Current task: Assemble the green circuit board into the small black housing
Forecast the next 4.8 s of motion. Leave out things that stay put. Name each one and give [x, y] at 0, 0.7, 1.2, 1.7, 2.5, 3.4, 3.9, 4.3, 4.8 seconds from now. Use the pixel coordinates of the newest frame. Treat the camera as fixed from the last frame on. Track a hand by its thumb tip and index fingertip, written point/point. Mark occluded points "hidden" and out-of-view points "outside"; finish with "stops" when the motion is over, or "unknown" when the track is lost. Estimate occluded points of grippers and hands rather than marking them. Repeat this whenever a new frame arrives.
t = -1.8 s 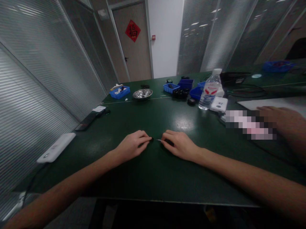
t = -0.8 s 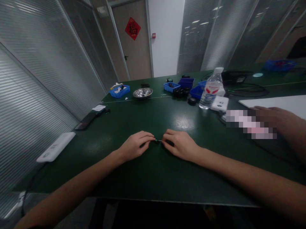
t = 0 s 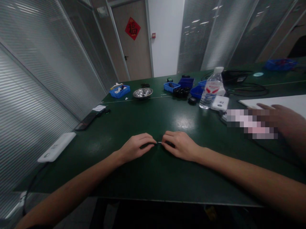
small black plastic housing: [156, 144] [157, 145] [156, 147] [154, 149] [153, 149] [150, 152] [150, 152] [150, 152] [149, 149]
small black-handled screwdriver: [164, 143] [164, 145] [164, 146] [162, 148] [163, 145] [166, 135] stops
left hand: [153, 147]/[158, 144] [152, 149]/[157, 145] [152, 148]/[157, 146] [151, 150]/[155, 148] [153, 153]/[158, 144] [151, 160]/[156, 144] [150, 161]/[154, 135] [151, 161]/[154, 146] [148, 152]/[152, 148]
right hand: [164, 145]/[164, 145] [163, 146]/[164, 148] [163, 147]/[163, 150] [161, 148]/[162, 153] [160, 146]/[160, 148] [166, 135]/[164, 135] [165, 136]/[160, 129] stops

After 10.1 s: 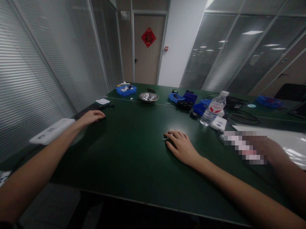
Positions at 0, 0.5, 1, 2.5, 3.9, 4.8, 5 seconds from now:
small black plastic housing: hidden hidden hidden [110, 120] [155, 145] stops
small black-handled screwdriver: [169, 141] [169, 140] [169, 140] [169, 140] [165, 147] stops
left hand: [104, 117]/[105, 117] [103, 118]/[105, 118] [104, 118]/[106, 117] [110, 120]/[111, 117] [154, 147]/[155, 145] [154, 147]/[154, 147] [155, 147]/[154, 147]
right hand: [168, 143]/[164, 134] [168, 143]/[164, 134] [168, 143]/[164, 134] [170, 141]/[165, 137] [166, 149]/[160, 146] [164, 150]/[163, 148] [164, 149]/[163, 149]

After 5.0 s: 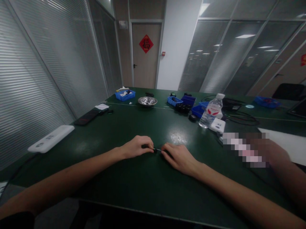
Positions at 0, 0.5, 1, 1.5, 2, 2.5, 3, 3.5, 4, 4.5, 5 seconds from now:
small black plastic housing: [155, 151] [156, 151] [158, 149] [159, 154] [153, 153] [151, 155] [151, 155] [151, 155] [151, 155] [151, 153] [106, 124]
left hand: [153, 152]/[153, 152] [154, 152]/[157, 151] [156, 149]/[158, 148] [157, 155]/[161, 152] [156, 159]/[162, 153] [151, 142]/[156, 142] [150, 144]/[152, 143] [153, 146]/[154, 145] [150, 144]/[156, 145] [151, 151]/[154, 150] [106, 124]/[107, 124]

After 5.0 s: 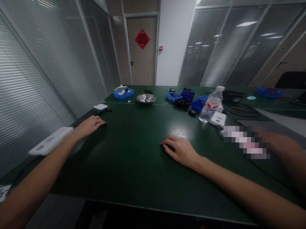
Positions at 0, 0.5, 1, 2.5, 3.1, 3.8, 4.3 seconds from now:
small black plastic housing: [105, 124] [99, 125] [99, 125] [100, 124] [99, 124] [145, 141] [155, 146]
left hand: [105, 124]/[107, 124] [98, 126]/[101, 124] [100, 126]/[100, 124] [99, 125]/[98, 125] [98, 125]/[99, 125] [143, 143]/[146, 142] [154, 150]/[158, 143]

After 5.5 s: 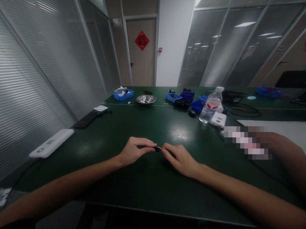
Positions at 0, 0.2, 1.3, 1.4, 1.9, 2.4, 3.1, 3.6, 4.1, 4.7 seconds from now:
small black plastic housing: [157, 149] [158, 150] [156, 153] [156, 153] [155, 154] [155, 154] [157, 156] [158, 158] [126, 140] [102, 126]
left hand: [154, 151]/[158, 146] [154, 151]/[158, 146] [155, 157]/[162, 151] [155, 157]/[162, 151] [155, 156]/[160, 145] [154, 159]/[156, 152] [158, 159]/[155, 155] [158, 159]/[157, 156] [157, 166]/[157, 164] [104, 128]/[103, 123]
right hand: [163, 152]/[163, 156] [163, 153]/[163, 158] [164, 155]/[163, 153] [165, 155]/[163, 153] [166, 149]/[163, 147] stops

